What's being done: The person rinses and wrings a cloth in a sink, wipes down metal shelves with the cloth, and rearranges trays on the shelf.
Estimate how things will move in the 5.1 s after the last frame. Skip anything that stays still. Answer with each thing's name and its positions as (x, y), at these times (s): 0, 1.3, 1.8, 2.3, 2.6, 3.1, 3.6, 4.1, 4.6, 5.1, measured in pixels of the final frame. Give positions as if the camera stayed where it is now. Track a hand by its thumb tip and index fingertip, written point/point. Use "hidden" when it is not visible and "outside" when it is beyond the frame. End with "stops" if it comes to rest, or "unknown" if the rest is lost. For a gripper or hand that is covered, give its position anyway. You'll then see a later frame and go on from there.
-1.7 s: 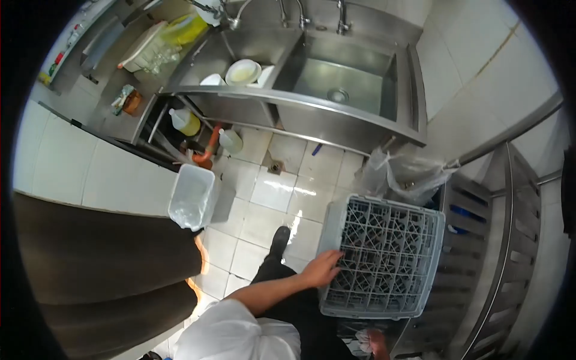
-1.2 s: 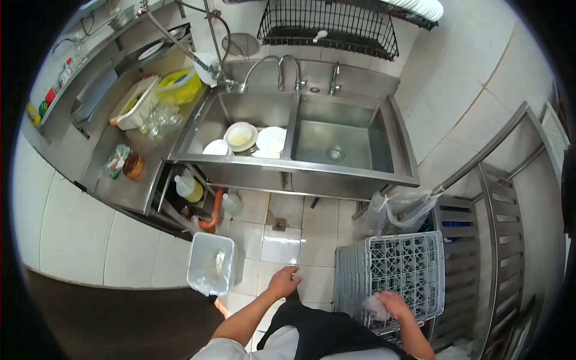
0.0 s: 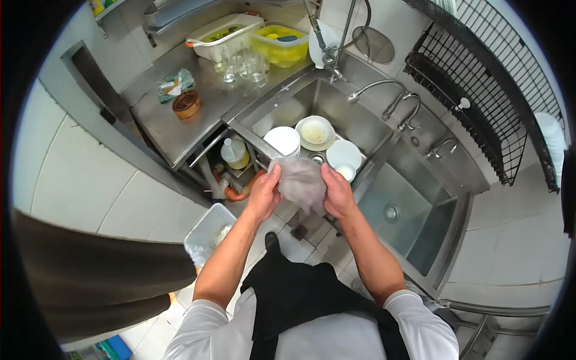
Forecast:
pale purple cloth: (301, 183) (327, 104) (367, 120) (352, 117) (370, 113) (380, 118) (383, 119) (376, 123) stops
flexible gooseneck faucet spout: (376, 85) (376, 85) (395, 98) (430, 114) stops
left hand: (280, 167)/(292, 168) (328, 98)/(325, 99) (367, 123)/(369, 122) (355, 113)/(355, 115) (372, 110)/(375, 106) (379, 104)/(381, 111) (384, 116)/(381, 117) (372, 107)/(378, 114) (373, 106)/(373, 108) (370, 111)/(366, 107)
right hand: (324, 165)/(308, 167) (403, 152)/(404, 148) (380, 105)/(381, 106) (410, 115)/(415, 108) (393, 111)/(387, 114) (381, 115)/(378, 113) (384, 117)/(385, 118) (375, 117)/(374, 116) (381, 106)/(380, 110) (388, 111)/(385, 107)

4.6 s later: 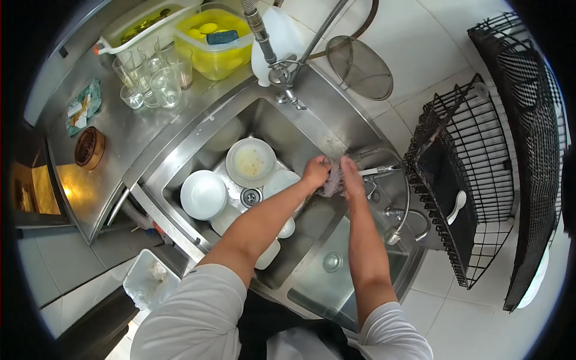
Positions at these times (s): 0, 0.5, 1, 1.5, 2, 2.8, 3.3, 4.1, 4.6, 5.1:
pale purple cloth: (332, 178) (333, 182) (326, 177) (323, 182) (335, 175) (338, 183) (329, 168) (307, 175) (336, 170) (316, 181)
left hand: (331, 164)/(331, 164) (324, 173)/(320, 160) (340, 161)/(340, 158) (342, 167)/(339, 165) (326, 164)/(320, 163) (358, 165)/(357, 162) (334, 169)/(333, 169) (315, 166)/(316, 167) (328, 155)/(328, 160) (324, 160)/(330, 165)
right hand: (343, 160)/(340, 159) (350, 171)/(348, 163) (333, 171)/(332, 163) (340, 175)/(339, 163) (359, 172)/(355, 168) (344, 171)/(341, 169) (340, 166)/(332, 160) (316, 157)/(314, 165) (345, 160)/(343, 155) (323, 166)/(317, 165)

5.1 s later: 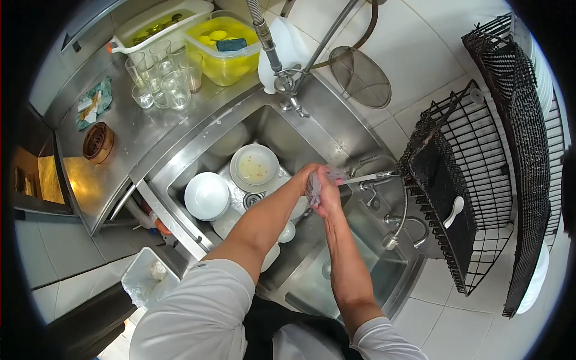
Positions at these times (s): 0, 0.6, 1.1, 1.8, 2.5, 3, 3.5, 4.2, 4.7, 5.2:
pale purple cloth: (317, 186) (343, 174) (337, 189) (337, 191) (348, 169) (336, 190) (350, 170) (343, 183) (338, 185) (327, 183)
left hand: (325, 166)/(331, 171) (351, 176)/(336, 166) (341, 171)/(343, 174) (345, 165)/(345, 169) (366, 186)/(355, 169) (343, 164)/(350, 170) (366, 184)/(355, 166) (339, 184)/(338, 179) (333, 192)/(332, 182) (334, 155)/(334, 155)
right hand: (324, 171)/(319, 170) (341, 177)/(340, 170) (339, 170)/(336, 169) (334, 190)/(337, 177) (361, 182)/(355, 172) (345, 173)/(340, 169) (356, 179)/(352, 173) (352, 175)/(351, 173) (356, 179)/(356, 167) (347, 189)/(346, 182)

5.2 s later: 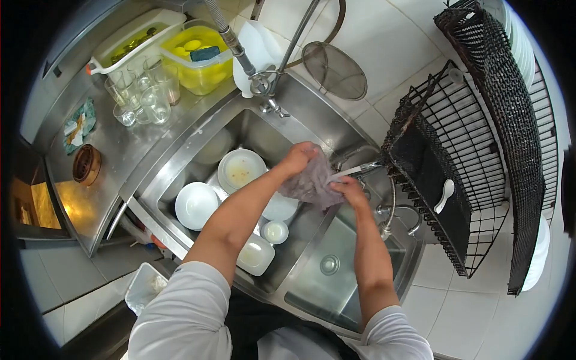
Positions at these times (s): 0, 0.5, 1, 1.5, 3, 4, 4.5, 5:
pale purple cloth: (312, 180) (331, 168) (338, 186) (322, 177) (288, 220) (259, 214) (222, 233) (208, 246)
left hand: (317, 152)/(316, 151) (331, 180)/(332, 159) (338, 171)/(339, 170) (316, 196)/(306, 167) (293, 232)/(290, 232) (252, 217)/(254, 206) (221, 218)/(221, 211) (202, 254)/(202, 235)
right hand: (333, 184)/(333, 177) (329, 168)/(328, 164) (320, 194)/(324, 186) (331, 178)/(324, 169) (289, 228)/(281, 214) (254, 218)/(257, 215) (213, 235)/(215, 232) (214, 264)/(211, 234)

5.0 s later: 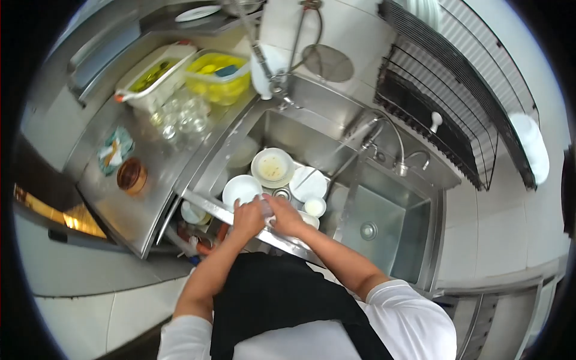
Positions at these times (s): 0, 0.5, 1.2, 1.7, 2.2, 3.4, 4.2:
pale purple cloth: (265, 208) (246, 221) (253, 232) (255, 233) (243, 278) outside outside
left hand: (261, 217)/(259, 200) (257, 223)/(254, 214) (234, 228)/(279, 213) (237, 231)/(274, 216) (236, 279)/(246, 264) outside outside
right hand: (273, 223)/(267, 196) (354, 167)/(355, 161) (375, 161)/(375, 158) (382, 147)/(379, 145) (332, 189)/(330, 183) (232, 326)/(237, 321) outside

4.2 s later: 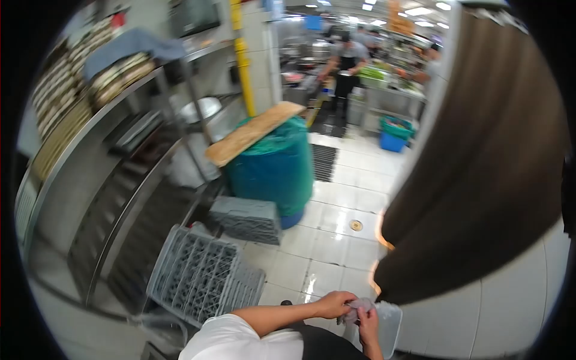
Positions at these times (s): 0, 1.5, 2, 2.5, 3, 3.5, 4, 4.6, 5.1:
pale purple cloth: (359, 309) (221, 251) (218, 243) (219, 243) (196, 248) (212, 267) (208, 261) (210, 271) (178, 291)
left hand: (351, 309)/(356, 300) (219, 251)/(214, 245) (208, 241)/(204, 247) (213, 249)/(206, 247) (163, 243)/(166, 233) (222, 259)/(214, 243) (210, 227)/(205, 222) (184, 307)/(187, 294) (156, 318)/(155, 316)
right hand: (361, 308)/(361, 304) (226, 237)/(226, 242) (227, 233)/(221, 229) (220, 226)/(215, 223) (215, 218)/(213, 215) (227, 223)/(223, 222) (227, 229)/(221, 248) (216, 230)/(211, 233) (179, 256)/(178, 257)

